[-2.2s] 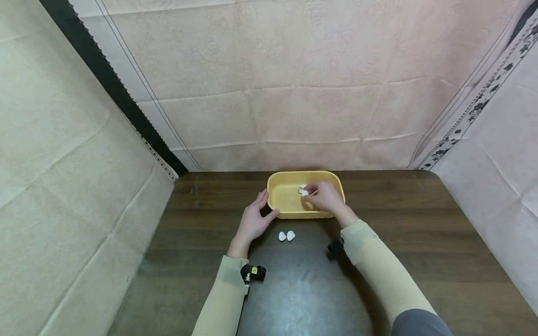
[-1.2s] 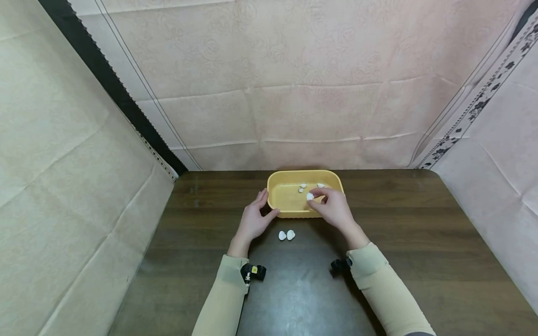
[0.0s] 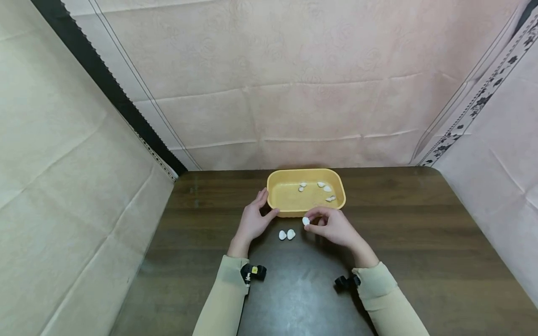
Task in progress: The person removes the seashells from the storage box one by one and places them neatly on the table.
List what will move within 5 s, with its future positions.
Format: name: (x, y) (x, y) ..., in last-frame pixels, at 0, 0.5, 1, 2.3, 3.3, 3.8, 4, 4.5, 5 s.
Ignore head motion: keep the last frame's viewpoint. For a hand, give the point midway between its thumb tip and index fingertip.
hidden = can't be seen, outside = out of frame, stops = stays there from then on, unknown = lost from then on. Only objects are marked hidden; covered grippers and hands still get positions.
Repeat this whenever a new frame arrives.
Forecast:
white seashell: (306, 221) (305, 230) (302, 234) stops
right hand: (303, 224) (303, 233) (300, 237) (298, 237) (297, 236) (298, 235) (298, 234) (300, 232) (309, 210)

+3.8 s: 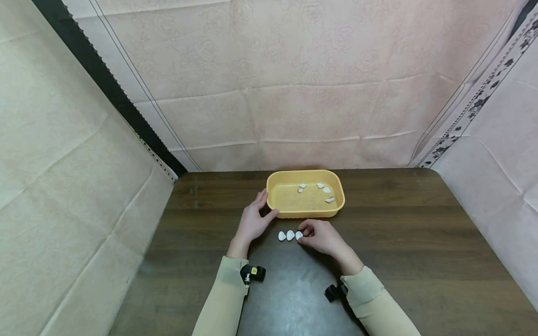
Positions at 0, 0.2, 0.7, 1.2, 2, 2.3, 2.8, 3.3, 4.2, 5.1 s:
white seashell: (320, 186) (320, 186) (320, 186) (320, 186) hidden hidden (315, 187) (313, 188) stops
right hand: (297, 236) (297, 235) (299, 233) (308, 211) (312, 186) (312, 181) (311, 185) stops

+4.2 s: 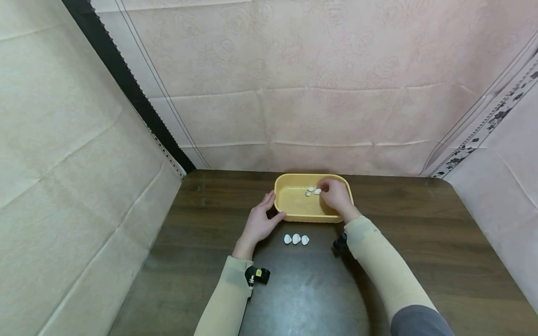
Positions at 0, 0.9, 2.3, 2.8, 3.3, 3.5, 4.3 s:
white seashell: (318, 191) (319, 191) (321, 193) (330, 198) (326, 213) (324, 218) (317, 238)
right hand: (319, 189) (317, 192) (319, 193) (327, 199) (325, 215) (322, 220) (315, 240)

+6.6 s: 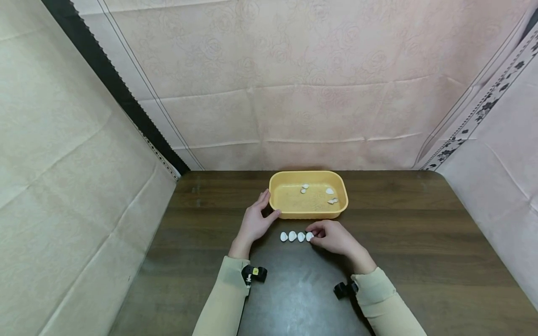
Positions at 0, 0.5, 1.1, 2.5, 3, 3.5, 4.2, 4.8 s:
white seashell: (330, 190) (330, 190) (330, 190) hidden (314, 193) (314, 193) (313, 193) (310, 189)
right hand: (307, 236) (306, 236) (307, 236) (315, 186) (311, 188) (312, 194) (308, 196) (307, 187)

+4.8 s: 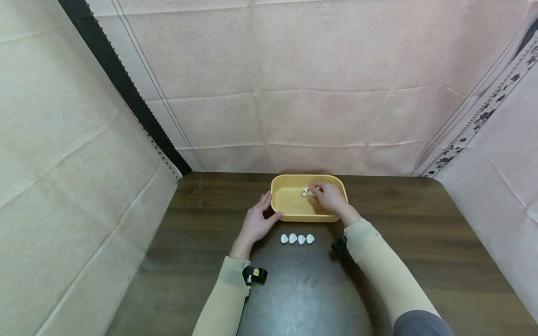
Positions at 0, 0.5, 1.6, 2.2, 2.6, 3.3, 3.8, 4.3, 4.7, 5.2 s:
white seashell: (311, 192) (314, 195) (321, 226) (323, 238) stops
right hand: (308, 190) (309, 191) (319, 226) (317, 239) (316, 240) (314, 240) (314, 241) (320, 229) (317, 208) (310, 193)

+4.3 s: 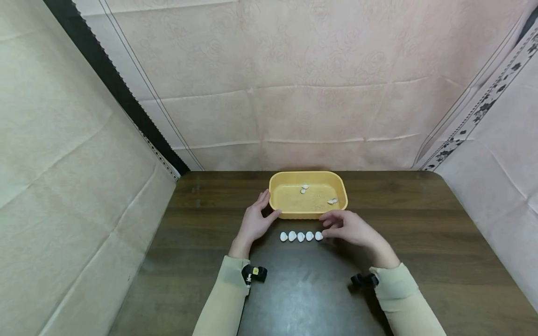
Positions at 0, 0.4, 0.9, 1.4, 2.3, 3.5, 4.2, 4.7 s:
right hand: (320, 227) (316, 205) (309, 190) (305, 187) (307, 193) (308, 190) stops

